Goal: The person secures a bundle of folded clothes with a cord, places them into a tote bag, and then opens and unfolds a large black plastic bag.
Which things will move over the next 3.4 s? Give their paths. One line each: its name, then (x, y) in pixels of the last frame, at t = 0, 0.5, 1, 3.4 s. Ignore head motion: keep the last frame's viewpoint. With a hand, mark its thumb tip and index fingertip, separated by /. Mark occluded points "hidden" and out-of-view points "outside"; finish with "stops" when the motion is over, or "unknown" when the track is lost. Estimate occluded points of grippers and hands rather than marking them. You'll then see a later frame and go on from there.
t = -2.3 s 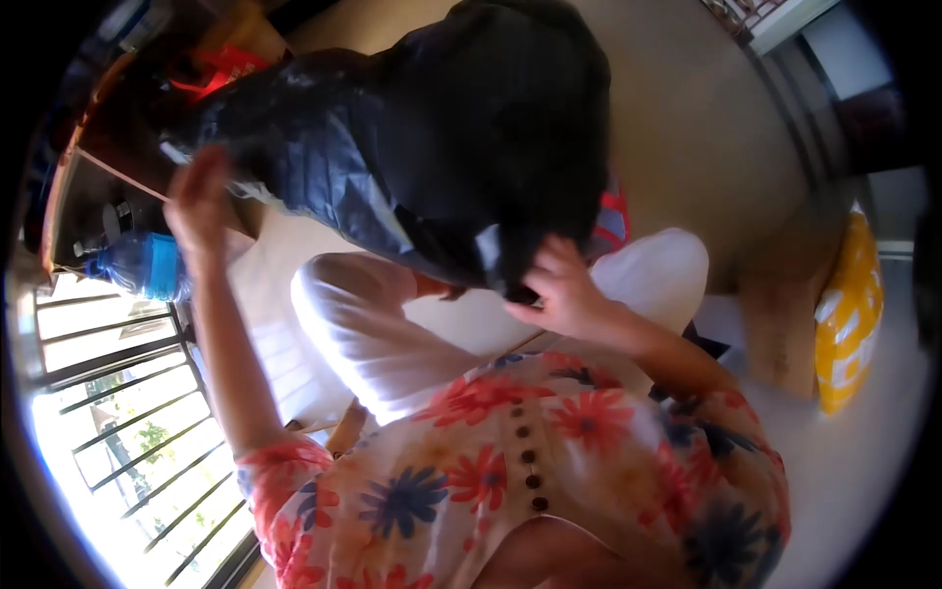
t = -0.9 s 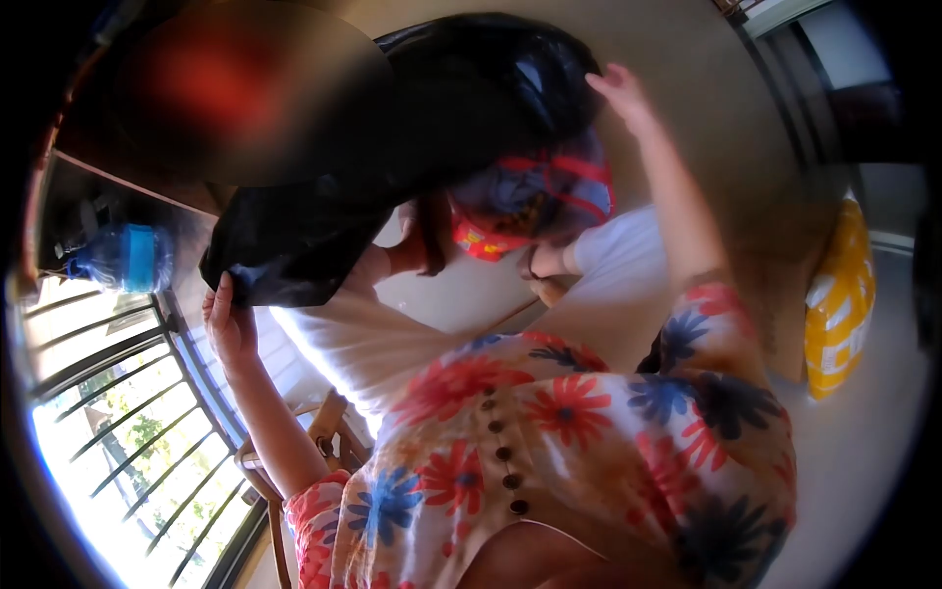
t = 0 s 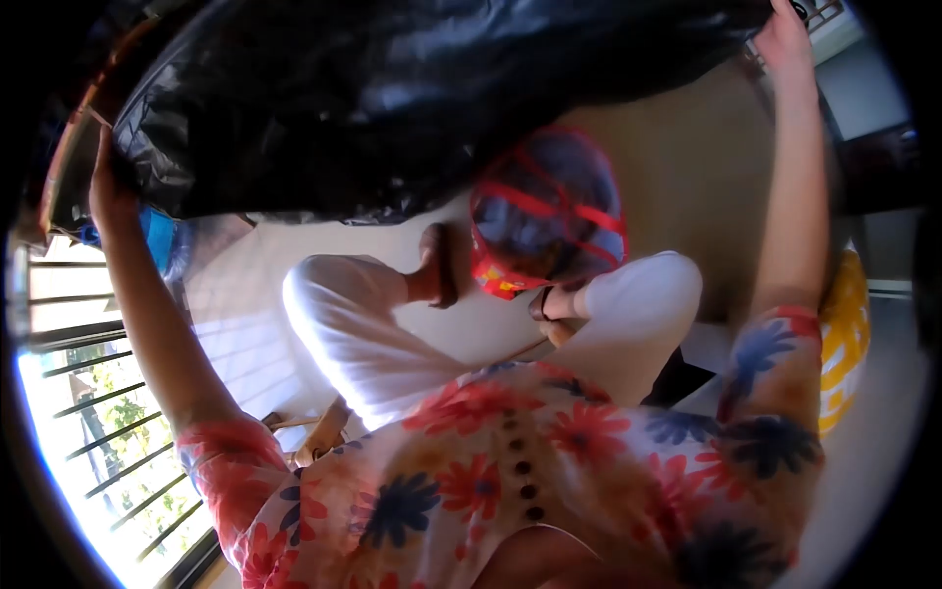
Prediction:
large black plastic bag: (405, 96) (359, 85) (318, 77) (359, 158)

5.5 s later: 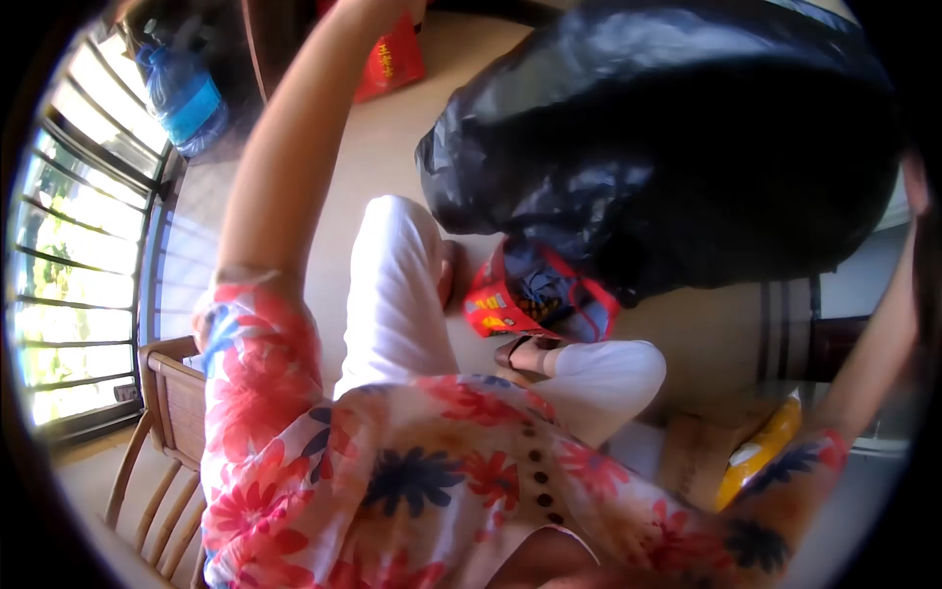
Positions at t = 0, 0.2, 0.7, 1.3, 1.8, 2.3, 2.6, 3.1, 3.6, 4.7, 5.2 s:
large black plastic bag: (670, 147) (676, 153) (677, 146) (671, 118) (640, 123) (638, 121) (636, 119) (662, 96) (631, 133) (585, 178) (580, 204)
left hand: outside (400, 67)/(389, 84) outside/(394, 2) unknown

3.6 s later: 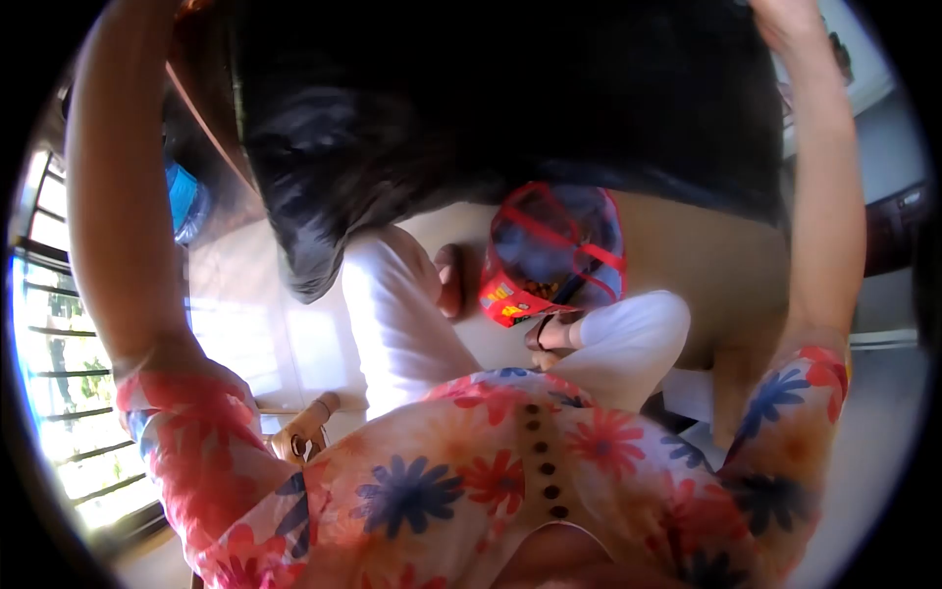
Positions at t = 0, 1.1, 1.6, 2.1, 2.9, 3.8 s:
large black plastic bag: (493, 96) (525, 148) (544, 173) (555, 187) (531, 191) (580, 176)
left hand: outside (180, 3)/outside unknown
right hand: outside (671, 253)/(671, 256) unknown

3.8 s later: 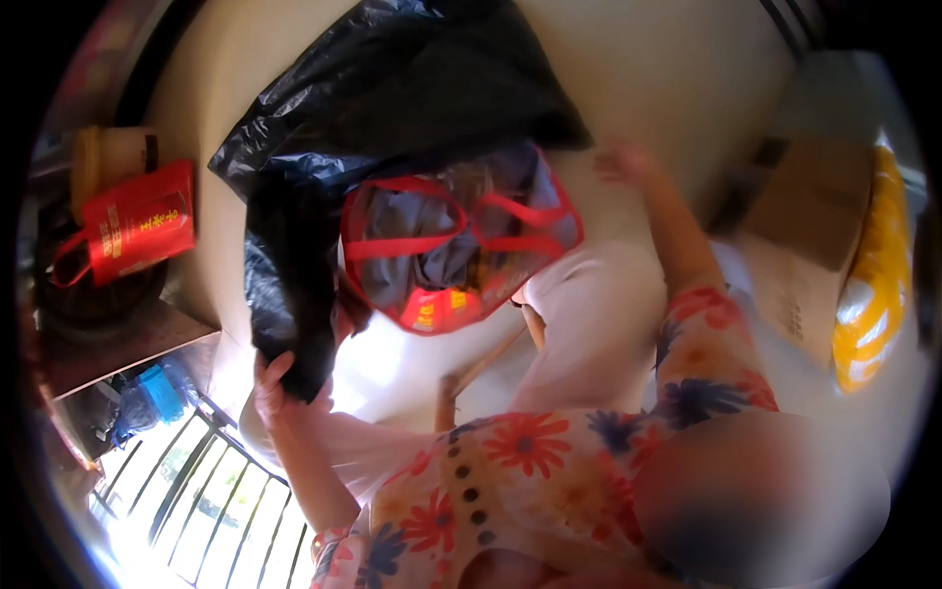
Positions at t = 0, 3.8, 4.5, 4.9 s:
large black plastic bag: (390, 110) (149, 503) outside outside

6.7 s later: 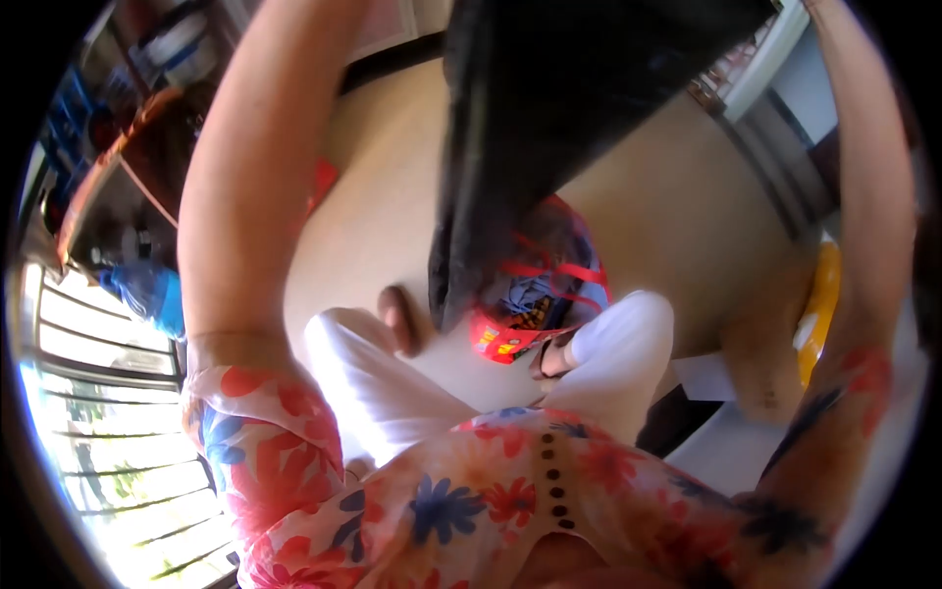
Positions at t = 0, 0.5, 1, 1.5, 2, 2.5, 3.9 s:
large black plastic bag: hidden (610, 138) (634, 223) (660, 170) (581, 184) (628, 221) (616, 240)

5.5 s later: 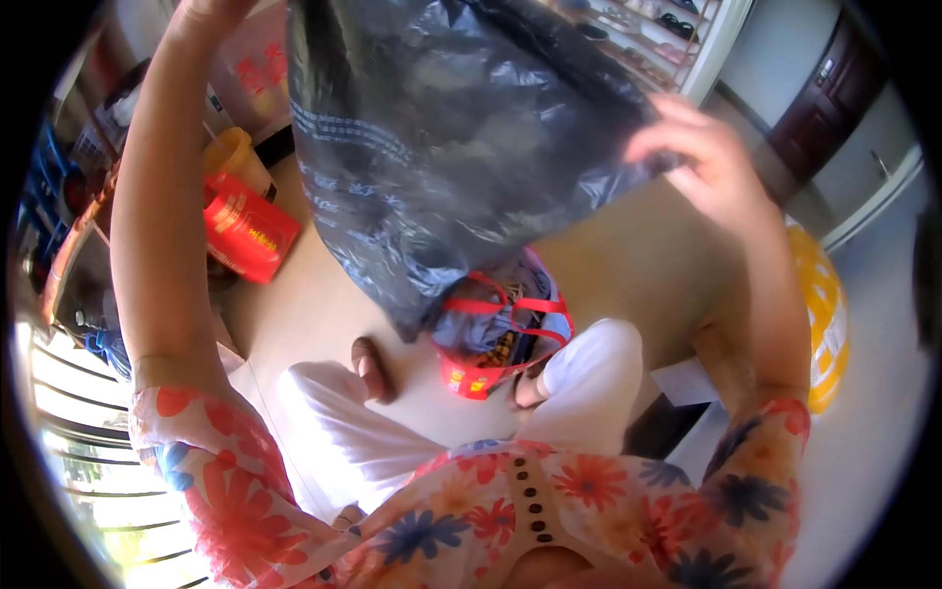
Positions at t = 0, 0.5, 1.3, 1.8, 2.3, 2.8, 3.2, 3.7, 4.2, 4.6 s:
large black plastic bag: (449, 140) (473, 142) (500, 144) (525, 169) (467, 183) (475, 240) (508, 244) (521, 272) (496, 290) (503, 275)

